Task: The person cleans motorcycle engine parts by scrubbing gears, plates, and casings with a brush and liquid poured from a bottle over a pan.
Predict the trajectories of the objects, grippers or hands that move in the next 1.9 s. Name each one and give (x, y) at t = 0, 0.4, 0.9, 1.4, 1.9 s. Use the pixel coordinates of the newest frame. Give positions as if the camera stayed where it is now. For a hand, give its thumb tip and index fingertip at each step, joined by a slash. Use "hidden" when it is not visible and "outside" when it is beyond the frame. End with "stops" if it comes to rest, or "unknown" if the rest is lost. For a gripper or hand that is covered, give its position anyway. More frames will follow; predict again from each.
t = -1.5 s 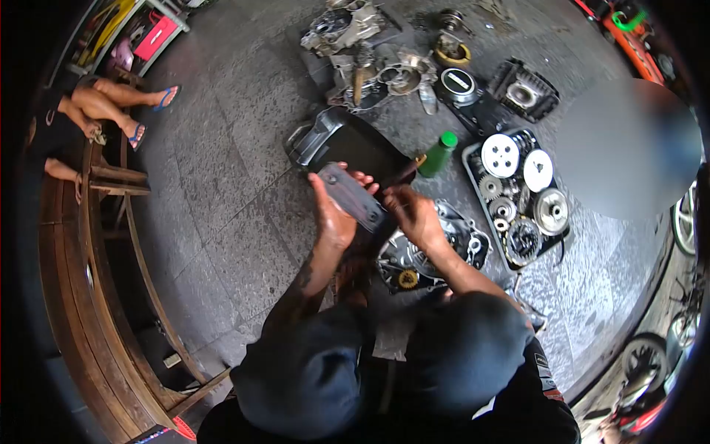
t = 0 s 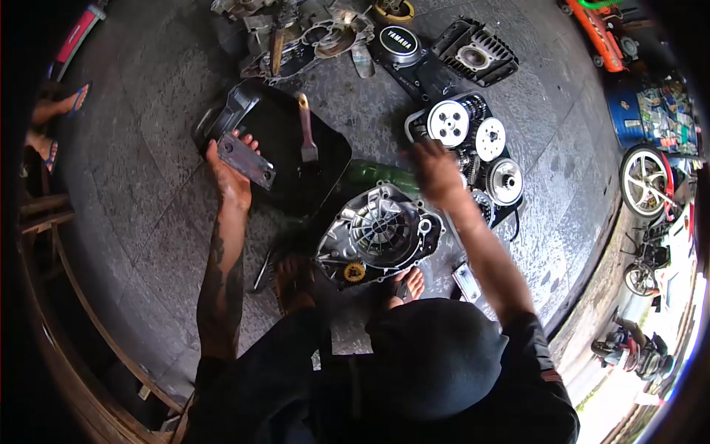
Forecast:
green plastic bottle: (383, 178) (392, 177) (388, 176) (392, 144) (358, 144)
right hand: (419, 169)/(406, 151) (444, 192)/(439, 174) (436, 195)/(429, 174) (432, 147)/(433, 123) (382, 149)/(379, 108)

